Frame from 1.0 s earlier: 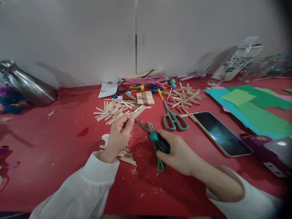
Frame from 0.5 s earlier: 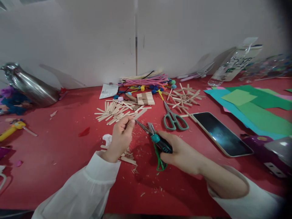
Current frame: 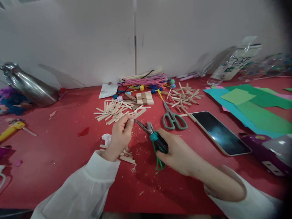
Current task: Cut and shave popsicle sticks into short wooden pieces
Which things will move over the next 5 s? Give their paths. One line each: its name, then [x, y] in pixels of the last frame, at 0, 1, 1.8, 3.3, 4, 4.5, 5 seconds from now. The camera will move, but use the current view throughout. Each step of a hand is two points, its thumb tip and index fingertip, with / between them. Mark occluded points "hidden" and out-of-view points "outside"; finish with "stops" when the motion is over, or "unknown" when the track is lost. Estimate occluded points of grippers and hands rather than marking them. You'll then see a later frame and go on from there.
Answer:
teal-handled pliers: [154, 137] [155, 136] [173, 130] stops
green and black utility knife: [155, 150] [155, 150] [155, 150] [169, 167] [169, 167] [168, 167] [171, 174]
wooden popsicle stick: [138, 114] [139, 114] [138, 115] [158, 147] stops
left hand: [132, 120]/[133, 125] [132, 119]/[134, 120] [135, 122]/[134, 122] [148, 147]/[149, 154] stops
right hand: [160, 151]/[156, 144] [160, 151]/[154, 143] [157, 138]/[159, 129] [179, 184]/[172, 159] [178, 188]/[172, 161] [178, 190]/[171, 162] [182, 196]/[171, 163]

